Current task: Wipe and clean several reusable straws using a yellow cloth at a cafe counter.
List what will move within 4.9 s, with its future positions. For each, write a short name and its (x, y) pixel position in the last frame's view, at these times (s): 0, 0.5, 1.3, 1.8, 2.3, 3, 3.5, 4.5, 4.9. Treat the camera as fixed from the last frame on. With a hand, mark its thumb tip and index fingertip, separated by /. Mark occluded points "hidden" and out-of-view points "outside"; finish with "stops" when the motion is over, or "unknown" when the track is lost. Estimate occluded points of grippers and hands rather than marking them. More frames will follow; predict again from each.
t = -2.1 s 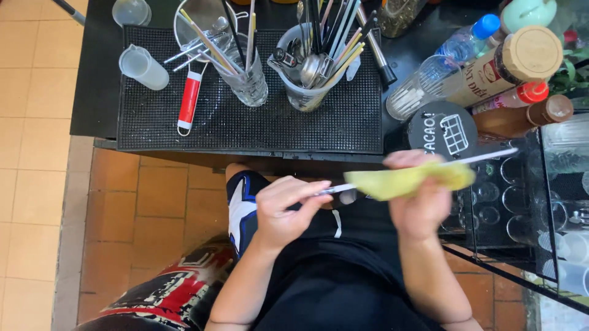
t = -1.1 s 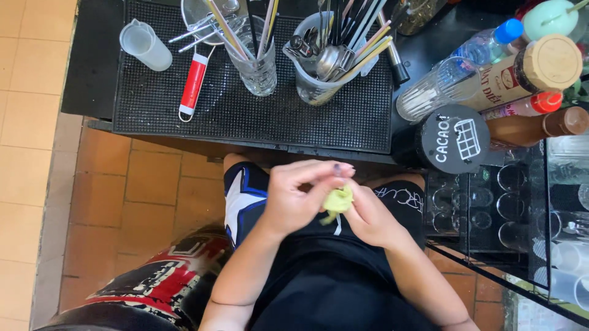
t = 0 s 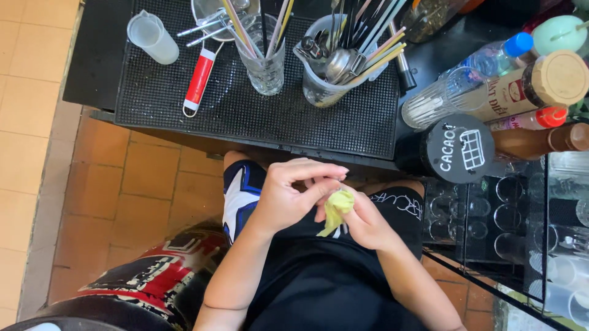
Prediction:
yellow cloth: (337, 208) (323, 212) (339, 208) (362, 207) (353, 213) (378, 204) (378, 203) (361, 203) (356, 207)
lavender straw: (316, 187) (304, 182) (249, 107) (350, 171) (312, 193) (241, 28) (242, 32) (245, 39) (245, 39)
cream straw with gold tip: hidden hidden hidden hidden hidden hidden hidden (365, 46) (305, 73)
left hand: (336, 183)/(342, 171) (271, 147)/(269, 144) (134, 167)/(122, 154) (323, 200)/(311, 194) (294, 174)/(291, 160) (185, 7)/(173, 7) (276, 47)/(263, 7) (351, 30)/(337, 24) (298, 97)/(272, 82)
right hand: (336, 204)/(320, 204) (326, 205)/(311, 205) (342, 205)/(328, 199) (356, 205)/(346, 195) (344, 218)/(333, 214) (382, 201)/(367, 189) (386, 203)/(365, 187) (376, 199)/(357, 179) (370, 201)/(349, 183)

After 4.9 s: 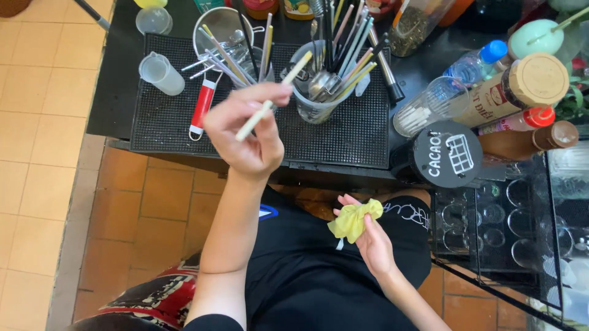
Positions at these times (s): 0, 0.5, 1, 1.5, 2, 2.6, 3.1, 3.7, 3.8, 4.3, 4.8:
yellow cloth: (354, 220) (353, 217) (350, 218) (348, 222) (349, 218) (351, 219) (350, 220) (349, 219) (346, 217) (351, 204) (352, 195)
cream straw with gold tip: (274, 96) (286, 138) (285, 159) (285, 150) (281, 58) (291, 87) (297, 73) (283, 113) (283, 117) (297, 116) (306, 116)
left hand: (270, 115)/(248, 105) (283, 151)/(280, 146) (280, 176)/(271, 152) (304, 181)/(292, 162) (295, 74)/(225, 34) (309, 61)/(283, 18) (313, 73)/(302, 73) (251, 144)/(274, 134) (257, 158)/(275, 150) (292, 180)/(299, 170) (295, 182)/(301, 171)
right hand: (367, 213)/(347, 197) (364, 211)/(346, 195) (362, 211)/(344, 196) (360, 213)/(341, 200) (363, 211)/(342, 198) (365, 213)/(344, 200) (362, 213)/(342, 200) (363, 214)/(343, 200) (362, 215)/(345, 200) (362, 217)/(353, 180) (370, 199)/(354, 171)

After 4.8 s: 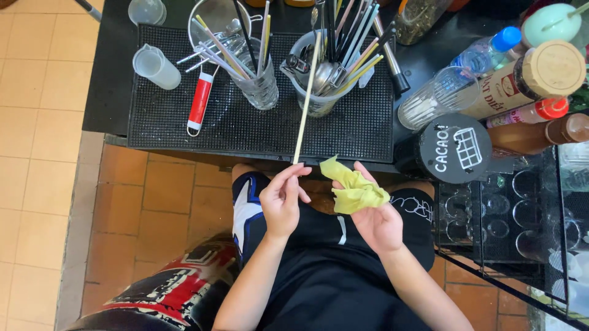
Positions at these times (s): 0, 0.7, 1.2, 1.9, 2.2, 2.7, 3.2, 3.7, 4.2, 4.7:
yellow cloth: (354, 188) (348, 183) (342, 162) (391, 156) (460, 149) (367, 182) (430, 186) (419, 175) (375, 193) (454, 170)
cream straw with gold tip: (306, 106) (303, 107) (339, 112) (382, 153) (403, 177) (395, 165) (399, 188) (389, 181) (402, 178) (394, 185)
left hand: (295, 176)/(301, 164) (296, 179)/(300, 165) (314, 193)/(323, 189) (331, 230)/(340, 233) (318, 238)/(329, 242) (308, 205)/(318, 190) (306, 208)/(313, 190) (314, 203)/(319, 191) (315, 207)/(323, 195) (321, 212)/(320, 199)
right hand: (373, 193)/(357, 163) (365, 184)/(347, 158) (360, 167)/(340, 142) (399, 135)/(391, 145) (472, 132)/(466, 135) (386, 177)/(374, 169) (453, 185)/(437, 185) (450, 172)/(431, 165) (393, 191)/(379, 183) (467, 163)/(458, 165)

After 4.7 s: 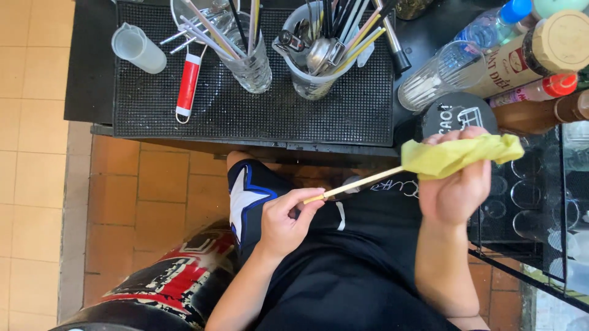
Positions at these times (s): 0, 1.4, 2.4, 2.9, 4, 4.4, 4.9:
yellow cloth: (458, 154) (332, 223) (350, 220) (330, 220) (326, 224) (345, 249) (331, 215)
cream straw with gold tip: (396, 171) (318, 203) (354, 225) (309, 193) (310, 201) (323, 215) (322, 195)
left hand: (320, 201)/(319, 188) (299, 182)/(297, 170) (332, 182)/(337, 171) (258, 147)/(254, 138) (264, 149)/(254, 144) (288, 167)/(288, 163) (298, 156)/(292, 153)
right hand: (473, 146)/(463, 148) (336, 217)/(325, 223) (353, 200)/(332, 213) (332, 214)/(325, 217) (327, 218)/(320, 221) (343, 227)/(337, 244) (334, 213)/(328, 216)

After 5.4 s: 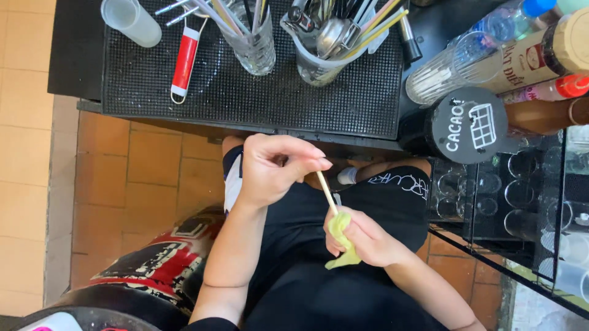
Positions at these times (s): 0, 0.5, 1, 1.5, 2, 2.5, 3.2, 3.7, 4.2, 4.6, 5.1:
yellow cloth: (342, 239) (389, 198) (517, 200) (420, 203) (399, 205) (383, 194) (361, 200) (359, 202) (355, 204) stops
cream straw with gold tip: (332, 206) (366, 220) (339, 144) (94, 42) hidden hidden hidden hidden hidden hidden hidden
black straw with gold band: hidden hidden hidden hidden hidden hidden hidden (289, 30) (283, 126) (277, 131) (275, 124)
left hand: (320, 166)/(318, 157) (358, 189)/(368, 168) (292, 189)/(294, 201) (224, 41)/(219, 34) outside (341, 28)/(338, 2) outside (298, 28)/(290, 17) (297, 113)/(287, 104) (286, 119)/(275, 114) (281, 118)/(272, 112)
right hand: (349, 224)/(333, 238) (409, 175)/(389, 187) outside/(568, 189) (451, 172)/(428, 182) (421, 185)/(400, 191) (413, 186)/(376, 170) (384, 188)/(352, 174) (382, 188)/(350, 176) (376, 187)/(344, 178) stops

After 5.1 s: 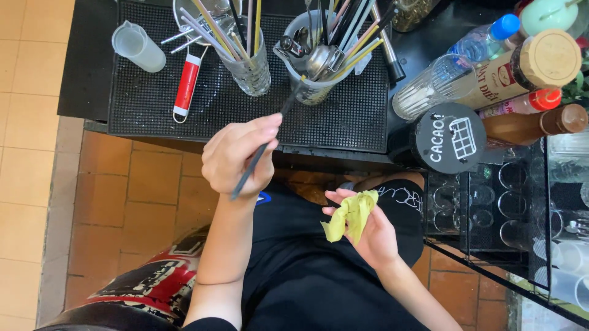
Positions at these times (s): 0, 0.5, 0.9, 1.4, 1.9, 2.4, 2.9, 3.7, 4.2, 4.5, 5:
yellow cloth: (351, 215) (340, 182) (331, 155) (330, 160) (376, 153) (349, 174) (345, 179) (344, 183) (343, 183) (339, 185) (337, 186)
black straw with gold band: (271, 136) (301, 164) (322, 171) (337, 152) (260, 89) (250, 78) (308, 59) (308, 73) (279, 104) (292, 106) (307, 95)
left hand: (276, 131)/(267, 125) (307, 188)/(301, 188) (323, 214)/(330, 206) (304, 141)/(298, 127) (254, 74)/(254, 68) (224, 75)/(212, 59) (312, 68)/(308, 54) (319, 77)/(319, 67) (266, 146)/(287, 102) (309, 156)/(313, 136) (304, 152)/(305, 148)
right hand: (369, 199)/(339, 191) (362, 173)/(344, 151) (355, 144)/(336, 121) (340, 158)/(345, 143) (390, 157)/(393, 144) (365, 175)/(363, 161) (361, 178)/(359, 161) (359, 181)/(353, 164) (356, 183)/(352, 167) (353, 185)/(347, 169) (352, 184)/(345, 171)

